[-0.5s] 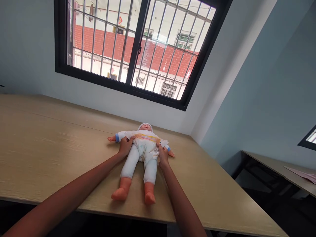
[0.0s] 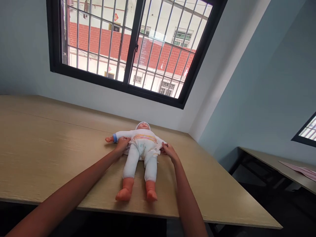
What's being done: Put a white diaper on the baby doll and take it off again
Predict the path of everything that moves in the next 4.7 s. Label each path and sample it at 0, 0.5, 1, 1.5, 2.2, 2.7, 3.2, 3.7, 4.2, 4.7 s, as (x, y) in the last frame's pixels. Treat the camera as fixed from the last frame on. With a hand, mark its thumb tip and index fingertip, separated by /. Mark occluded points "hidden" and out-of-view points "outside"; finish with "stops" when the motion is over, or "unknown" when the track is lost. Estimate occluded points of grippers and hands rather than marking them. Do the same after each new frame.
left hand: (129, 136)/(127, 137) (162, 158)/(161, 158) (159, 158)/(156, 159) (159, 156)/(160, 158) (164, 144)/(161, 147) (164, 148)/(162, 149) (161, 147)/(163, 148) (162, 159)/(163, 156) (163, 158)/(164, 154) (150, 142)/(149, 141)
right hand: (159, 145)/(161, 149) (157, 159)/(160, 160) (162, 150)/(164, 152) (163, 147)/(166, 150) (167, 149)/(167, 145) (167, 150)/(165, 143) (168, 149)/(168, 142) (153, 140)/(151, 133) (157, 131)/(157, 132) (170, 143)/(168, 144)

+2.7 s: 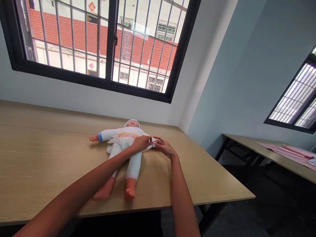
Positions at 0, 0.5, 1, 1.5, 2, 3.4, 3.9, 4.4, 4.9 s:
left hand: (151, 142)/(150, 144) (148, 143)/(151, 143) (150, 154)/(151, 151) (151, 152)/(152, 149) (136, 138)/(135, 138) (117, 147)/(117, 147) (101, 150)/(102, 149) (106, 139)/(103, 141) (107, 138)/(105, 139)
right hand: (154, 144)/(153, 138) (155, 143)/(155, 137) (140, 136)/(138, 130) (143, 127)/(144, 127) (157, 137)/(156, 138) (154, 139)/(153, 139) (154, 139)/(153, 140) (139, 131)/(140, 130) (107, 147)/(104, 144)

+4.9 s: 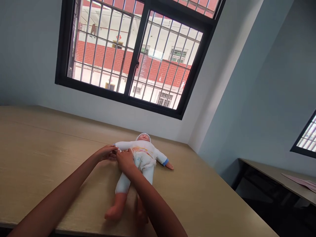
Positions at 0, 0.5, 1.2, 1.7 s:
white diaper with orange print: (140, 157) (143, 158) (147, 160) (146, 162)
left hand: (121, 150)/(119, 150) (125, 147)/(122, 149) (141, 147)/(138, 150) (139, 151)/(141, 150)
right hand: (120, 159)/(118, 155) (127, 149)/(129, 143) (132, 152)/(138, 144) (141, 146)/(140, 143)

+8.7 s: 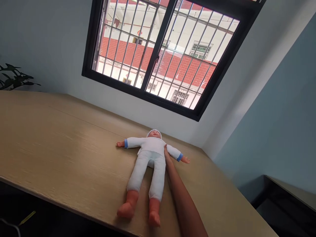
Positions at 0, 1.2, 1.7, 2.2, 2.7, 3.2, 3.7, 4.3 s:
baby doll in white outfit: (151, 156) (151, 156) (151, 156) (151, 156) (151, 156) (153, 157) (152, 155) (154, 144)
white diaper with orange print: hidden outside outside outside outside outside outside (211, 171)
right hand: (166, 143)/(155, 148) outside unknown

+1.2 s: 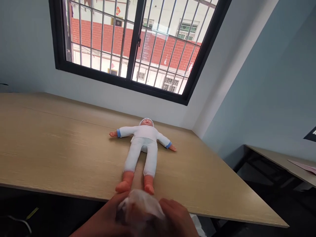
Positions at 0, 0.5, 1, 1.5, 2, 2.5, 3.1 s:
baby doll in white outfit: (144, 142) (144, 142) (144, 142) (144, 142) (145, 142) (143, 140) (144, 130)
white diaper with orange print: (141, 212) (167, 207) (157, 212) (147, 218) (144, 216) (159, 204) (195, 145)
left hand: outside/(142, 210) (127, 223)/(119, 221) (120, 180)/(118, 183) (131, 167)/(131, 157) (134, 162)/(137, 170) (131, 154)/(147, 157) (145, 111)/(154, 117)

